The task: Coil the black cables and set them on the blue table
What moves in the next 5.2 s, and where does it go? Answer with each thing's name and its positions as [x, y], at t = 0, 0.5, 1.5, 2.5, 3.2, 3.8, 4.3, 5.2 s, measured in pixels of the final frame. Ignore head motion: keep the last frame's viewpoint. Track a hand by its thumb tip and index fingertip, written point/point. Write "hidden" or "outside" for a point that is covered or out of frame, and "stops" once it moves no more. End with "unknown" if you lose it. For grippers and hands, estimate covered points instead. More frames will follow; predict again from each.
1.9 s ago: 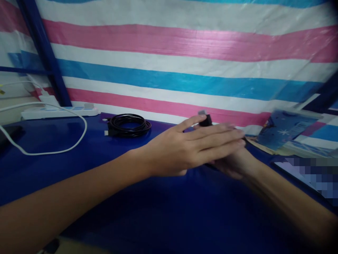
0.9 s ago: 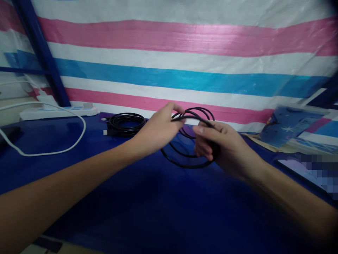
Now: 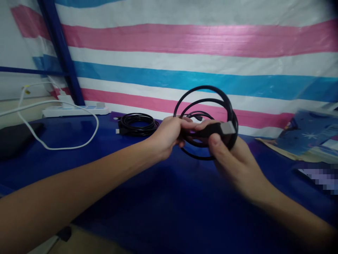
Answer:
black HDMI cable: [206, 123] [203, 142] [223, 138] [210, 146] [228, 130] [202, 154] [219, 134] [210, 148]
left hand: [190, 127]/[196, 126] [203, 136]/[203, 135] [188, 114]/[184, 121] [224, 143]/[225, 145] [205, 120]/[205, 132] [230, 154]/[198, 149] [232, 130]/[209, 146] [223, 160]/[195, 162]
right hand: [205, 134]/[192, 130] [203, 133]/[207, 136] [227, 121]/[249, 136] [213, 130]/[210, 119] [235, 113]/[241, 117] [208, 142]/[205, 137] [215, 120]/[231, 135] [202, 144]/[210, 151]

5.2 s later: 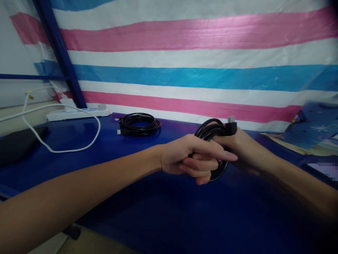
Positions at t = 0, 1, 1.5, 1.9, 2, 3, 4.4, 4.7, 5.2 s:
black HDMI cable: [212, 145] [202, 132] [216, 129] [213, 129] [215, 130] [216, 128] [209, 129] stops
black HDMI cable: [139, 122] [139, 122] [139, 122] [139, 122] [139, 122] [143, 123] [142, 123] [140, 118] [112, 96]
left hand: [226, 157]/[196, 160] [193, 129]/[190, 129] [210, 118]/[204, 114] [213, 127]/[211, 126] [214, 123]/[211, 124] [166, 128]/[163, 124] [149, 131]/[147, 125] [146, 116]/[145, 114] [111, 84]/[107, 79]
right hand: [204, 141]/[213, 148] [210, 132]/[216, 123] [227, 125]/[224, 124] [224, 130]/[223, 135] [224, 129]/[223, 130] [231, 132]/[219, 115] [214, 135]/[204, 127] [214, 136]/[203, 128] [213, 136]/[202, 129]

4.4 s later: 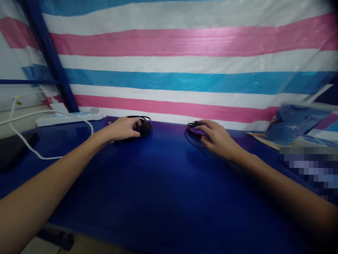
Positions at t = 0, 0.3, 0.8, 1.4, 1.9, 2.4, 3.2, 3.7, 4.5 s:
black HDMI cable: [135, 126] [133, 121] [104, 100] [176, 136] [185, 160] [190, 160] [183, 137] [203, 148] [189, 132]
left hand: [141, 134]/[140, 128] [137, 120]/[137, 117] [101, 90]/[98, 84] [158, 113]/[157, 120] [167, 140]/[164, 144] [193, 114]/[192, 117] [171, 95]/[171, 105] [189, 126]/[184, 145] [183, 100]/[177, 110]
right hand: [202, 136]/[193, 129] [202, 137]/[192, 130] [201, 137]/[191, 131] [188, 124]/[184, 122] [195, 138]/[208, 148] [205, 116]/[200, 122] [209, 115]/[204, 121] [208, 114]/[201, 122] [179, 146]/[173, 135]

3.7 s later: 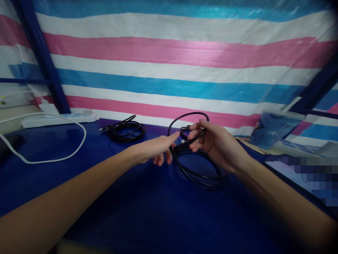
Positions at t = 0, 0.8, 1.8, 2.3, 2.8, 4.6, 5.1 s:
black HDMI cable: [194, 152] [181, 137] [179, 166] [181, 170] [193, 140] [207, 127] [220, 148]
left hand: [181, 131]/[176, 149] [175, 108]/[169, 116] [181, 137]/[181, 129] [191, 142]/[189, 142] [185, 130]/[187, 135] [139, 117]/[128, 130] [138, 138]/[148, 132]
right hand: [198, 120]/[191, 128] [170, 150]/[166, 139] [193, 131]/[185, 121] [189, 138]/[182, 137] [201, 121]/[200, 118] unknown

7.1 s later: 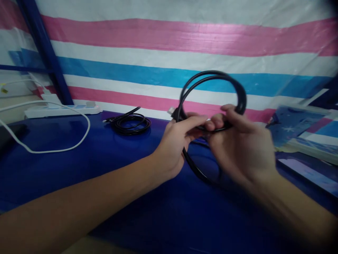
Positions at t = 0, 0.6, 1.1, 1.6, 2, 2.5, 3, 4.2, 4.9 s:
black HDMI cable: [211, 116] [202, 151] [206, 168] [203, 147] [203, 143] [202, 128] [206, 127] [230, 108] [241, 104]
left hand: [203, 118]/[202, 124] [214, 129]/[194, 130] [210, 147]/[206, 139] [209, 123]/[202, 122] [202, 124]/[202, 123] [194, 117]/[198, 120] [206, 100]/[210, 105] [231, 105]/[213, 109] [202, 128]/[200, 131]
right hand: [223, 110]/[227, 110] [205, 128]/[200, 127] [210, 131]/[196, 115] [213, 122]/[212, 123] [211, 118]/[208, 115] [198, 120]/[198, 121] [209, 115]/[209, 113] [250, 91]/[256, 95] [272, 88]/[284, 81]

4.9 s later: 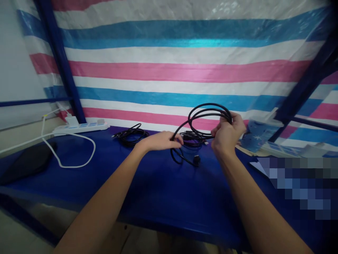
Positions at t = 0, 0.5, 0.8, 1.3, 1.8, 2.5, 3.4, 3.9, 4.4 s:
black HDMI cable: [203, 127] [217, 120] [242, 119] [200, 130] [201, 130] [175, 145] [172, 155] [173, 148] [188, 129]
left hand: [181, 142]/[182, 144] [160, 116]/[161, 116] [160, 130]/[158, 128] [189, 137]/[186, 124] [187, 129]/[181, 121] [178, 135]/[180, 134] [173, 146]/[173, 146] [177, 136]/[173, 140] [184, 130]/[171, 132]
right hand: [220, 117]/[225, 114] [230, 123]/[234, 117] [255, 127]/[261, 122] [207, 123]/[207, 121] [202, 127]/[202, 125] [182, 135]/[180, 126] [180, 139]/[175, 136] [183, 138]/[181, 135] [193, 135]/[196, 128]

